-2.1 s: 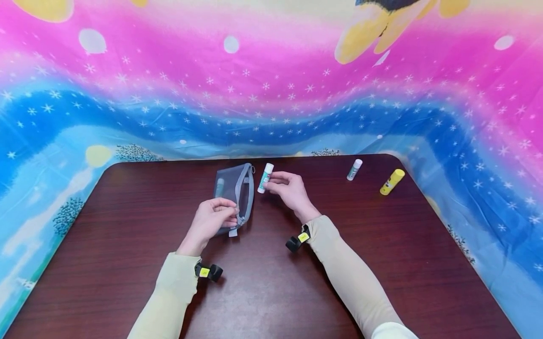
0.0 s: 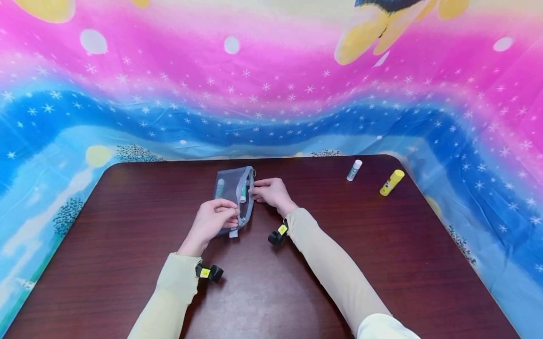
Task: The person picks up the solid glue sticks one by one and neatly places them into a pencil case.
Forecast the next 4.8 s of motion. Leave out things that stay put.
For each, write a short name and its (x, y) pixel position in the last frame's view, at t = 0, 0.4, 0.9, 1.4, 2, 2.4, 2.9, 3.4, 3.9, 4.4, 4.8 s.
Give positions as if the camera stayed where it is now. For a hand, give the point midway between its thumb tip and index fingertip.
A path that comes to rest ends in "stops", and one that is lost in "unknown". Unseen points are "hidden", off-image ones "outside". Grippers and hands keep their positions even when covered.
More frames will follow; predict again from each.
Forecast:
white and green glue stick: (244, 191) (226, 189) stops
right hand: (253, 187) (253, 186) (261, 180) (268, 176) (277, 172) (285, 169) (292, 164) (299, 163) (309, 157) (322, 152) (330, 151)

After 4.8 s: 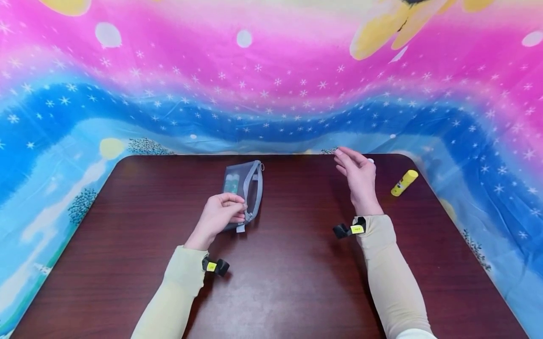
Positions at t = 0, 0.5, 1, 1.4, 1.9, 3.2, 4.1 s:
white and green glue stick: (371, 162) (371, 162) (371, 162) (371, 162) (371, 162) (371, 162) (363, 170)
right hand: (342, 149) (356, 147) (370, 145) (375, 146) (379, 151) (377, 166) (370, 168)

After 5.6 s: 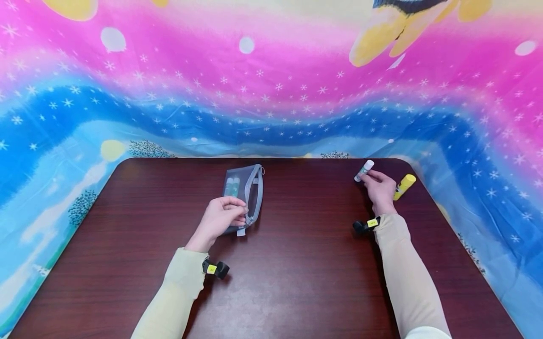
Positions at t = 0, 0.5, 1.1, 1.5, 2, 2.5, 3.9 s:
white and green glue stick: (364, 170) (361, 168) (355, 167) (353, 165) (348, 162) (345, 162) (327, 164)
right hand: (367, 172) (365, 169) (358, 169) (355, 167) (351, 163) (347, 163) (331, 164)

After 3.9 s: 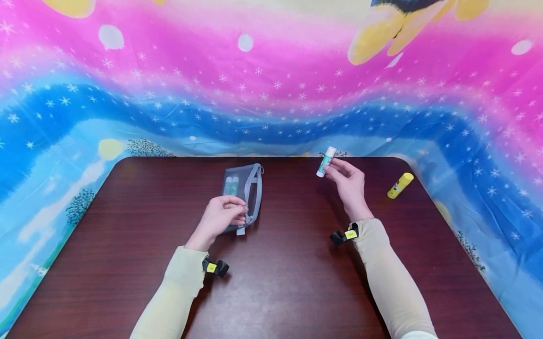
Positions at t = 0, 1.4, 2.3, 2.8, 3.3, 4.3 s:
white and green glue stick: (326, 162) (306, 166) (295, 169) (290, 171) (287, 172) (282, 174)
right hand: (330, 162) (311, 166) (301, 169) (295, 171) (292, 172) (287, 174)

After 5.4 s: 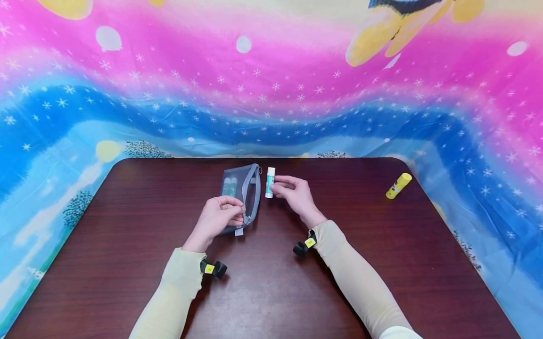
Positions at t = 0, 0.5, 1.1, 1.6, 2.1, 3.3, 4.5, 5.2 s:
white and green glue stick: (270, 183) (266, 184) (260, 185) (260, 187) (240, 189) stops
right hand: (275, 182) (271, 183) (264, 184) (264, 186) (264, 186) (271, 181) (295, 171) (314, 161)

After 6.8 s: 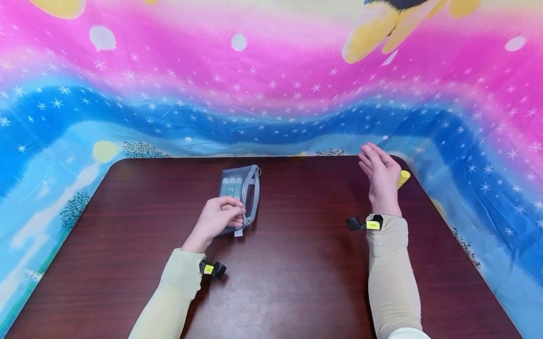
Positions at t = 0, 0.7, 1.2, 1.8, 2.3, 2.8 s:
right hand: (370, 145) (386, 145) (396, 145) (405, 147) (416, 147) (421, 152)

